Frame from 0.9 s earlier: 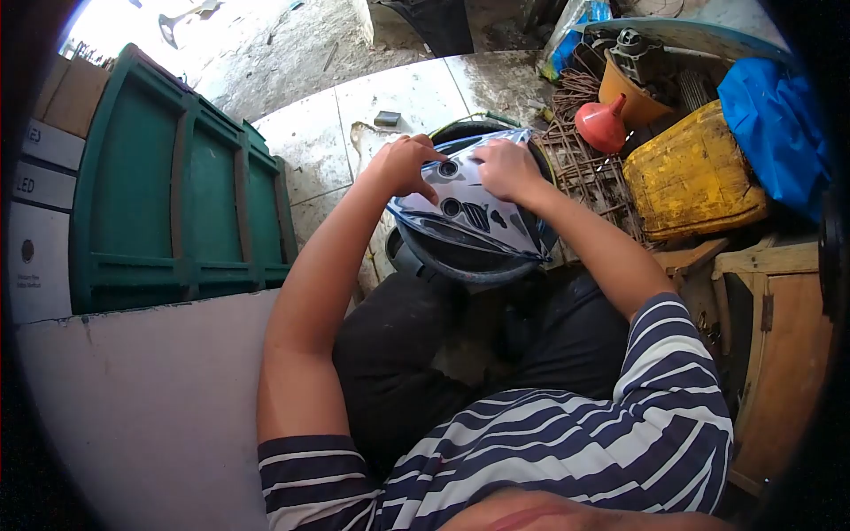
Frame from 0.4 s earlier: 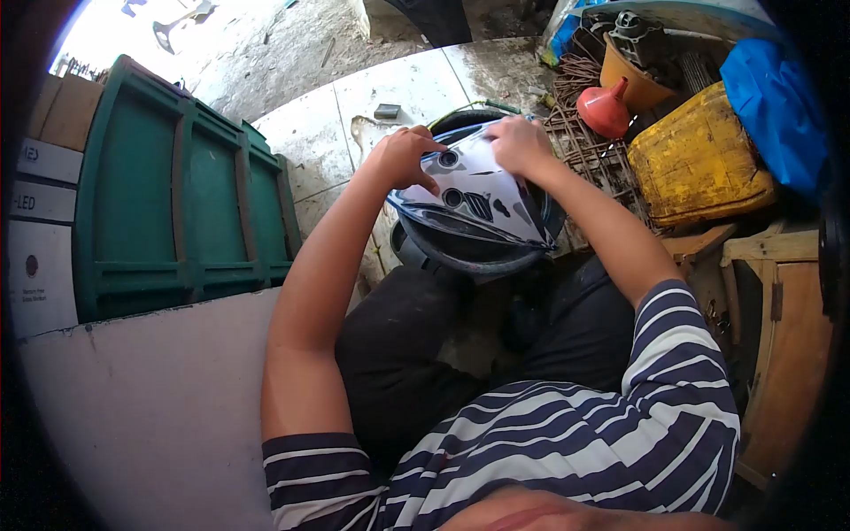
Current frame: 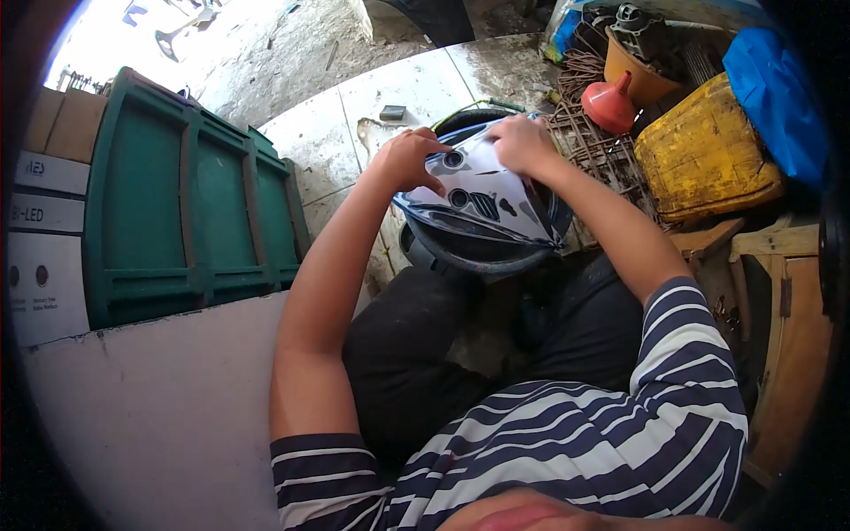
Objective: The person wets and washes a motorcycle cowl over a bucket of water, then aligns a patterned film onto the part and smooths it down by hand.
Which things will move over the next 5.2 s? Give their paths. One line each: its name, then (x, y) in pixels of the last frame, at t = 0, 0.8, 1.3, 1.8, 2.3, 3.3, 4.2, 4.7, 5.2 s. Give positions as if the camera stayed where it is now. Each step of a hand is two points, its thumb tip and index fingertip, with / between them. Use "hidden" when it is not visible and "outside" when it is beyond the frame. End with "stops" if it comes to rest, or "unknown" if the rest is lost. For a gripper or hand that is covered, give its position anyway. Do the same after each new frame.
small gray sandpaper piece: hidden hidden hidden hidden hidden hidden hidden (488, 142) (508, 140)
right hand: (498, 142)/(489, 137) (511, 131)/(501, 131) (487, 152)/(481, 150) (496, 135)/(499, 135) (484, 148)/(490, 147) (492, 146)/(485, 142) (499, 139)/(493, 137) (485, 155)/(479, 148) (489, 149)/(490, 128)

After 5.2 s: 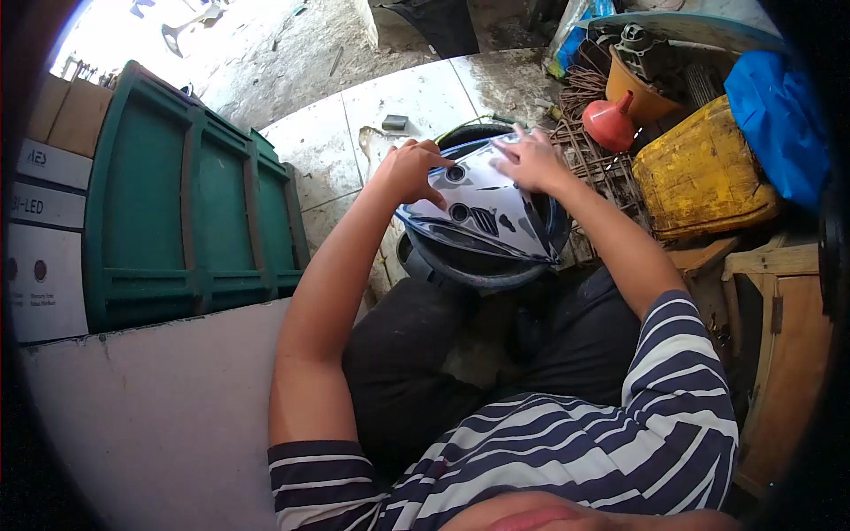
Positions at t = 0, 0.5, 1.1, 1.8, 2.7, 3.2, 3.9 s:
small gray sandpaper piece: (510, 157) (494, 163) (488, 162) (487, 161) (517, 149) (504, 156) (519, 147)
right hand: (491, 165)/(492, 144) (477, 175)/(491, 147) (480, 171)/(490, 151) (491, 162)/(489, 156) (510, 148)/(514, 141) (499, 166)/(503, 150) (509, 147)/(520, 141)

